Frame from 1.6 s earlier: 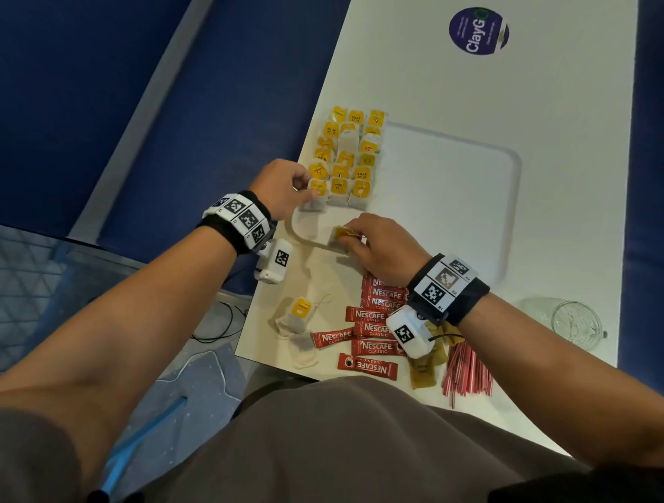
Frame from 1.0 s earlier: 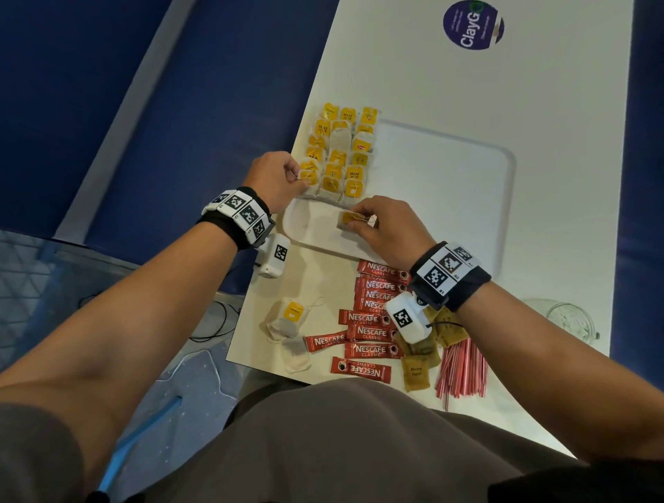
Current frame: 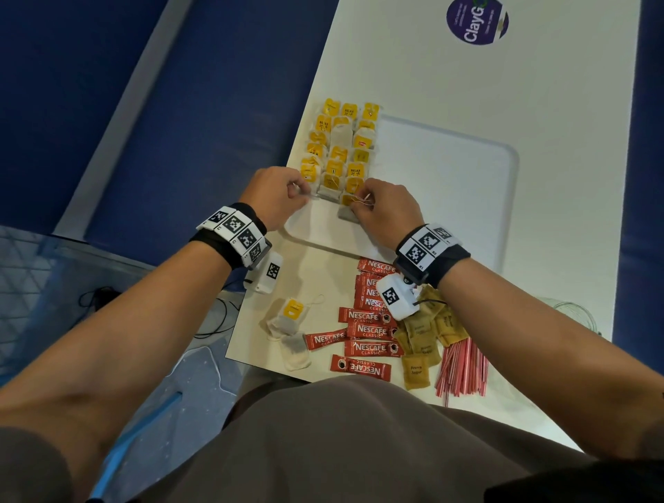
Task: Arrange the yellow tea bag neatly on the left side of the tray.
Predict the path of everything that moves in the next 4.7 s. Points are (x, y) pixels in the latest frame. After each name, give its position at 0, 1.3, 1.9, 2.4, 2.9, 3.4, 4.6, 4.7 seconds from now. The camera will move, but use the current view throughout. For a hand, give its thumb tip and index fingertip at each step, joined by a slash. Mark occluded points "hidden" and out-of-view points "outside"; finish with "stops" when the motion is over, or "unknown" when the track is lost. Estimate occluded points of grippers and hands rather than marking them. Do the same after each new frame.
yellow-tagged tea bag: (290, 313) (291, 310) (266, 280) (277, 274) (309, 257) (313, 256) (274, 217) (273, 218)
yellow-tagged tea bag: (295, 356) (295, 356) (298, 356) (307, 313) (332, 277) (341, 260) (321, 210) (320, 207)
red Nescafe coffee stick: (327, 338) (327, 338) (335, 329) (341, 321) (332, 316) stops
left hand: (304, 197)/(306, 196) (295, 310)/(285, 312) (270, 283)/(265, 286) (285, 275)/(276, 272) (323, 282)/(327, 253) (338, 265)/(336, 260) (286, 224)/(288, 216) (285, 221)/(288, 219)
right hand: (353, 201)/(358, 200) (302, 325)/(305, 315) (293, 339)/(301, 336) (315, 298)/(319, 298) (343, 265)/(340, 268) (342, 262)/(337, 266) (325, 210)/(329, 214) (325, 203)/(329, 209)

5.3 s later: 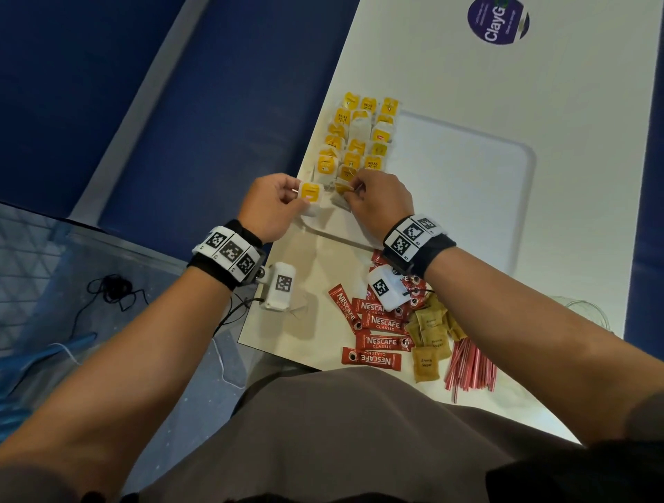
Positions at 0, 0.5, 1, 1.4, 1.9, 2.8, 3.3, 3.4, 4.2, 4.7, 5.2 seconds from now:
yellow-tagged tea bag: (309, 193) (321, 185) stops
yellow-tagged tea bag: (294, 298) (294, 298) (294, 298) (294, 298) (294, 298) (302, 301) (322, 279) (322, 277) (352, 243) (347, 209) (340, 198)
left hand: (308, 200)/(307, 194) (319, 189)/(314, 186) (317, 194)/(309, 190) (317, 197)/(321, 193) (316, 208)/(314, 203) (304, 289)/(299, 291) (324, 257)/(325, 265) (328, 256)/(330, 266) (345, 251)/(344, 253) (340, 214)/(335, 219) (335, 203)/(328, 209)
right hand: (348, 191)/(351, 193) (350, 190)/(351, 190) (351, 192)/(355, 189) (347, 198)/(343, 196) (338, 210)/(339, 203) (321, 277)/(318, 271) (338, 270)/(331, 259) (339, 269)/(334, 262) (355, 250)/(354, 241) (348, 212)/(355, 226) (341, 199)/(353, 210)

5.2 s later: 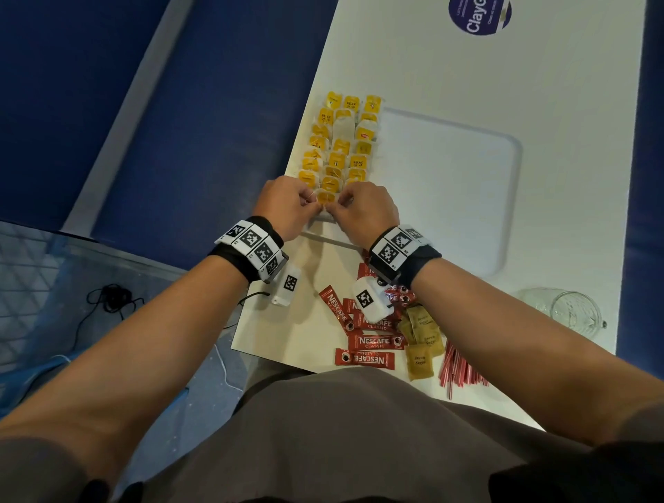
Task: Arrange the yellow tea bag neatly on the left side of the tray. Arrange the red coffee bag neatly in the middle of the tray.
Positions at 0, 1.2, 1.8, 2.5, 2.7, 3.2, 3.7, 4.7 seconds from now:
red Nescafe coffee stick: (394, 267) (394, 267) (394, 267) (394, 267) (390, 282) (392, 286) (401, 284) (376, 277)
red Nescafe coffee stick: (335, 308) (335, 308) (335, 308) (342, 317) (343, 316) (337, 332) stops
left hand: (322, 204)/(315, 211) (313, 213)/(312, 209) (311, 233)/(299, 194) (344, 310)/(343, 286) (346, 303)/(345, 281) (371, 272)/(370, 256) (376, 264)/(368, 263) (358, 273)/(358, 265)
right hand: (327, 200)/(339, 210) (330, 209)/(330, 211) (378, 227)/(379, 224) (398, 276)/(391, 261) (396, 280)/(389, 268) (396, 281)/(400, 275) (404, 271)/(403, 271) (384, 291)/(393, 279)

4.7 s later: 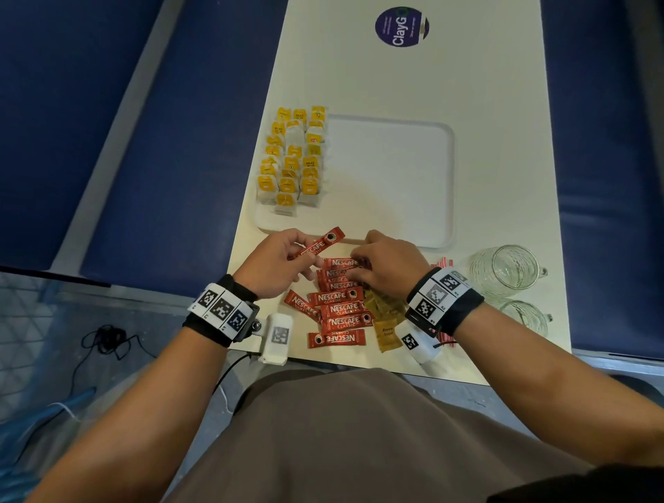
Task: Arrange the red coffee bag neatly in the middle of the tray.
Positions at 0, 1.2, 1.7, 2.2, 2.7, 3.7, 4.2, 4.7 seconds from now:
red Nescafe coffee stick: (320, 245) (326, 239) (327, 245) (320, 244) (320, 220) (319, 155) (311, 126) (297, 93)
red Nescafe coffee stick: (343, 263) (349, 244) (311, 245) (304, 244) (307, 228) (312, 184) (307, 156) (294, 126)
red Nescafe coffee stick: (340, 275) (340, 275) (340, 275) (344, 275) (347, 251) (352, 195) (349, 160) (335, 120)
red Nescafe coffee stick: hidden hidden hidden hidden hidden (304, 174) (299, 144) (285, 113)
left hand: (316, 255)/(316, 249) (337, 244)/(341, 259) (320, 249)/(329, 261) (312, 248)/(320, 264) (321, 228)/(316, 254) (335, 198)/(316, 199) (332, 165)/(317, 172) (317, 131)/(302, 138)
right hand: (344, 271)/(354, 261) (341, 251)/(345, 238) (347, 263)/(347, 250) (354, 270)/(358, 272) (363, 244)/(362, 249) (375, 194)/(374, 197) (371, 163)/(371, 182) (366, 123)/(365, 146)

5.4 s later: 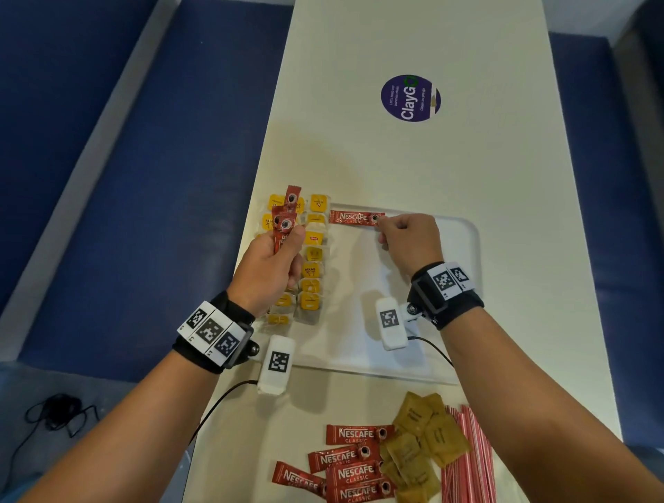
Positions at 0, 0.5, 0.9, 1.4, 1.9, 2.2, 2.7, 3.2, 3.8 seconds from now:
red Nescafe coffee stick: (290, 203) (300, 208) (301, 209) (308, 219) (322, 227) (320, 232) (350, 231) (348, 232) (355, 230)
red Nescafe coffee stick: (282, 230) (290, 240) (289, 249) (305, 254) (328, 254) (335, 251) (346, 247) (318, 229) (309, 223)
red Nescafe coffee stick: (277, 219) (282, 221) (286, 223) (294, 228) (301, 236) (295, 230) (297, 234) (268, 224) (257, 220)
left hand: (301, 225)/(297, 259) (294, 229)/(304, 254) (290, 239)/(305, 255) (300, 243)/(311, 257) (320, 244)/(324, 256) (313, 234)/(324, 245) (319, 245)/(321, 249) (293, 231)/(297, 233) (284, 228)/(288, 233)
right hand: (383, 217)/(378, 240) (386, 214)/(381, 233) (385, 215)/(382, 231) (377, 211)/(374, 221) (352, 235)/(346, 247) (359, 246)/(358, 258) (378, 233)/(371, 252) (346, 243)/(364, 239) (370, 232)/(366, 238)

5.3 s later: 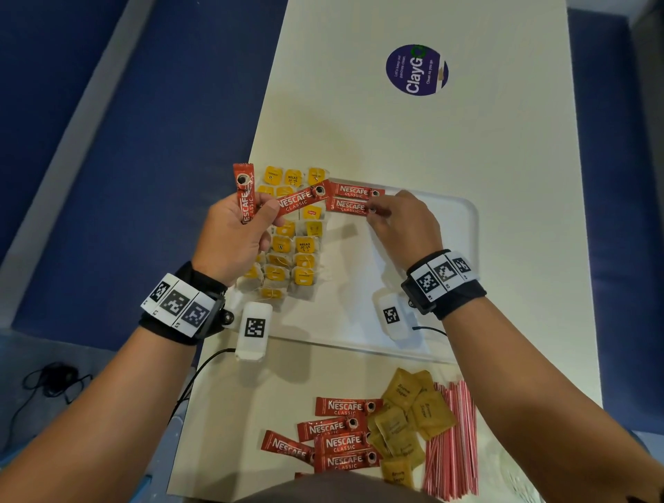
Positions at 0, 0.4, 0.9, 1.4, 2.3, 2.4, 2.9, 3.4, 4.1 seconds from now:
red Nescafe coffee stick: (300, 198) (300, 200) (299, 202) (319, 209) (358, 218) (357, 220) (353, 218) stops
red Nescafe coffee stick: (245, 192) (245, 193) (244, 195) (258, 200) (266, 220) stops
left hand: (274, 200)/(278, 204) (276, 201)/(280, 206) (275, 203)/(278, 206) (288, 209)/(290, 213) (294, 228)/(293, 234) stops
right hand: (373, 210)/(368, 201) (360, 212)/(358, 201) (357, 206)/(353, 206) (355, 201)/(343, 200) (384, 217)/(384, 217) (381, 219)/(382, 218) (376, 217)/(378, 207) (361, 220)/(353, 219) (361, 220)/(354, 219)

